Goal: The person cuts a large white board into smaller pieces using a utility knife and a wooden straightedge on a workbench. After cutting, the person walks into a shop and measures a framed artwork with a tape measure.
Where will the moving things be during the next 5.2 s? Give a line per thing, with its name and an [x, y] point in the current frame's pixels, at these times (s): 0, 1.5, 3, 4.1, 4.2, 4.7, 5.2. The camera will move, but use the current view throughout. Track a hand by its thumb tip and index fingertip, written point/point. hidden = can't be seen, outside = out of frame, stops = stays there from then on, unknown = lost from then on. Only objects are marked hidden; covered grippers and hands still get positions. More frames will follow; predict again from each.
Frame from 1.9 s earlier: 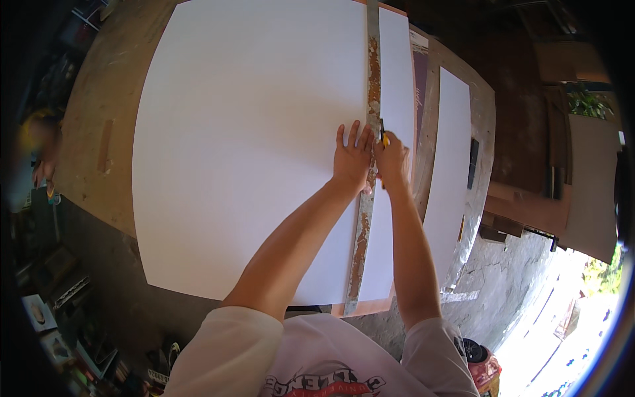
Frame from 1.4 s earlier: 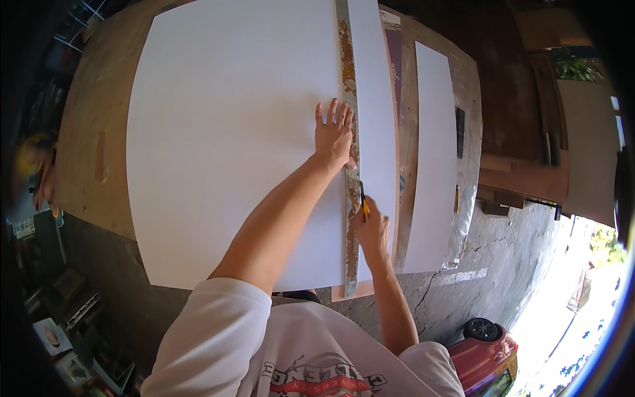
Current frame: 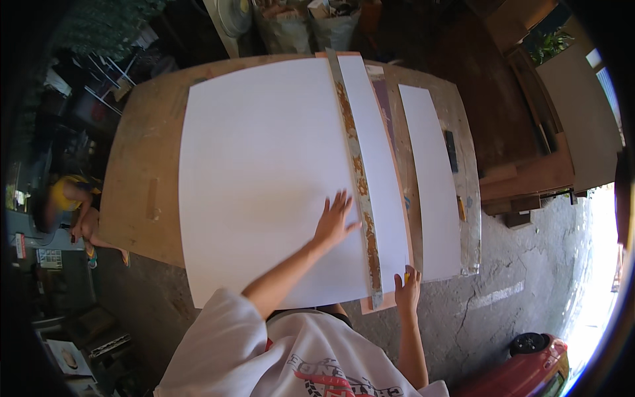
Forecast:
large white board: [270, 179] [270, 179] [270, 179] [273, 193] [274, 193] [240, 130] [168, 32]
long rusty metal straightedge: [361, 174] [361, 174] [361, 179] [405, 179] [407, 180] [418, 197] [429, 207]
yellow utility knife: [407, 276] [405, 225] [434, 227] stops
narrow white board strip: [382, 169] [383, 162] [457, 184] stops
left hand: [359, 225]/[347, 197] [289, 272]/[284, 262] [327, 301]/[329, 281] [318, 301]/[323, 286] [317, 302]/[322, 288] [182, 257]/[179, 252] unknown
right hand: [397, 278]/[409, 269] [400, 235]/[402, 225] [360, 260]/[377, 247] [406, 251]/[414, 246] [406, 254]/[414, 249] [398, 251]/[406, 244] [408, 266]/[408, 264]

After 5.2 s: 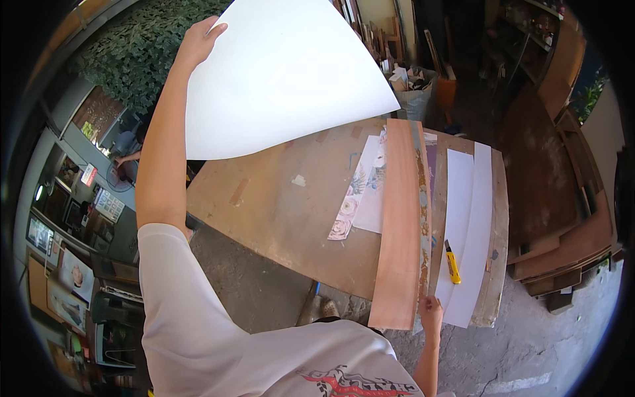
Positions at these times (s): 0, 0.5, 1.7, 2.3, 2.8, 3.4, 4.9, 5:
large white board: [283, 79] [281, 68] [290, 84] [294, 88] [290, 90] [296, 99] [237, 51] [226, 50]
left hand: [225, 24]/[215, 18] [223, 17]/[217, 9] [233, 34]/[218, 41] [235, 40]/[223, 48] [233, 47]/[227, 53] [232, 56]/[223, 62] [209, 76]/[248, 76] [200, 68]/[237, 66]
right hand: [425, 300]/[425, 300] [400, 273]/[413, 257] [288, 104]/[278, 76] [290, 101]/[282, 78] [285, 103]/[280, 83] [267, 31]/[261, 17] unknown

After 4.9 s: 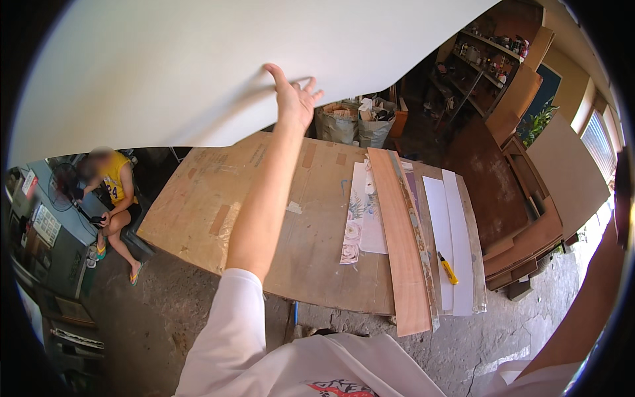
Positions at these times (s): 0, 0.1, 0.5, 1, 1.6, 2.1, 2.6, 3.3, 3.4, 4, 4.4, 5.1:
large white board: [238, 55] [225, 50] [265, 135] [263, 233] [266, 230] [261, 229] stops
yellow and black tape measure: hidden hidden hidden hidden hidden hidden [455, 275] [394, 330] [376, 343] [288, 388] [186, 384] [96, 342]
left hand: [260, 67]/[280, 83] [247, 54]/[270, 69] [214, 128]/[237, 113] [258, 317]/[267, 311] [258, 322]/[260, 321] [318, 339]/[318, 342] [352, 341]/[348, 347] [345, 351]/[346, 354] [341, 352]/[343, 353] [268, 388]/[266, 377] [172, 381]/[182, 365] [95, 347]/[97, 350]

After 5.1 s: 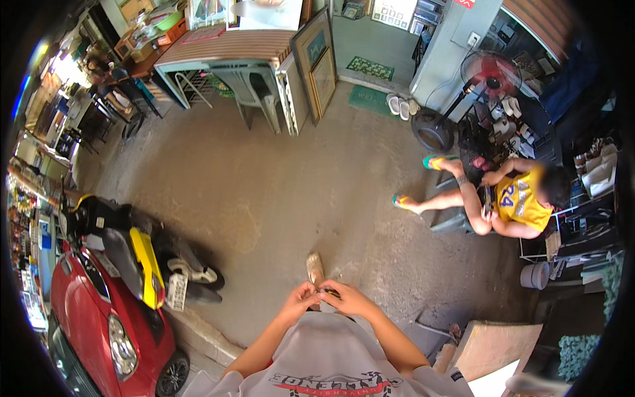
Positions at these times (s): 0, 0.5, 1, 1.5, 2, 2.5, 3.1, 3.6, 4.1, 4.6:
yellow and black tape measure: [328, 294] [404, 191] [405, 145] [409, 101] [413, 58] [412, 68] [413, 67] [401, 31] outside outside
left hand: [318, 294]/[314, 292] [274, 94]/[284, 102] [309, 138]/[310, 143] [338, 42]/[336, 48] outside [331, 0]/outside [353, 49]/[351, 53] [362, 11]/[361, 14] outside outside
right hand: [323, 296]/[323, 287] [395, 217]/[395, 221] [402, 129]/[401, 133] [406, 88]/[404, 91] [409, 50]/[409, 54] [407, 60]/[408, 63] [406, 56]/[407, 59] [396, 24]/[398, 28] outside outside

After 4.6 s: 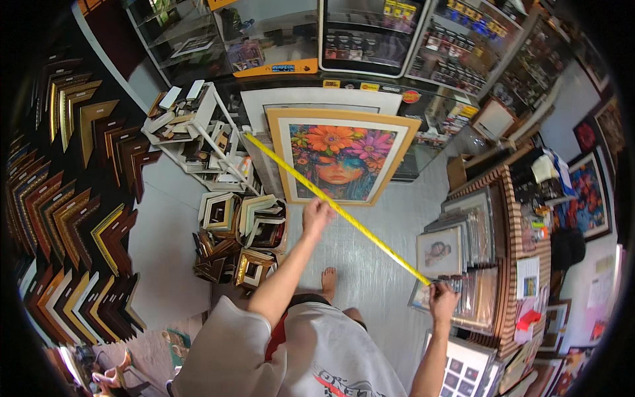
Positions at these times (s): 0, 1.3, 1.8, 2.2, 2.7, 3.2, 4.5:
yellow and black tape measure: [440, 288] [453, 113] [453, 111] [481, 101] [556, 108] [511, 102] [429, 41]
left hand: [326, 202]/[329, 207] [321, 113]/[324, 116] [319, 112]/[321, 115] [344, 109]/[347, 111] [490, 148]/[488, 143] [483, 136]/[483, 134] [364, 267]/[365, 271]
right hand: [432, 286]/[434, 288] [446, 118]/[449, 120] [447, 119]/[449, 119] [476, 105]/[478, 102] [553, 115]/[550, 105] [513, 108]/[509, 100] [427, 47]/[431, 49]

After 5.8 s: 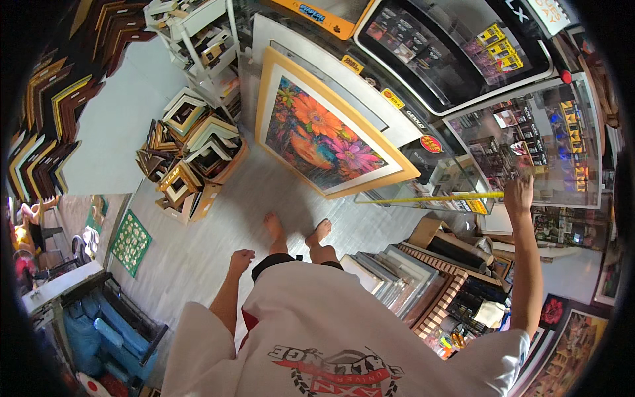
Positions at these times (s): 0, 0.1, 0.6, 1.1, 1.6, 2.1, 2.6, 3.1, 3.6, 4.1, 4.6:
yellow and black tape measure: [516, 187] [514, 203] [465, 207] [382, 204] [273, 252] [197, 258] [103, 231] [83, 229] [72, 220] [91, 245] [97, 261]
left hand: [252, 251]/[253, 254] [245, 246]/[246, 248] [249, 279]/[251, 280] [242, 317]/[246, 317] [215, 332]/[220, 332] [174, 317]/[179, 317] [138, 311]/[143, 310] [87, 280]/[91, 282] [66, 255]/[70, 259] [56, 227]/[59, 229] [52, 203]/[55, 205]
right hand: [511, 180]/[512, 181] [508, 201]/[509, 203] [459, 206]/[462, 206] [370, 214]/[376, 202] [265, 262]/[273, 256] [190, 260]/[195, 259] [98, 230]/[102, 232] [81, 229]/[84, 230] [71, 221]/[73, 222] [88, 241]/[91, 244] [94, 257]/[97, 258]

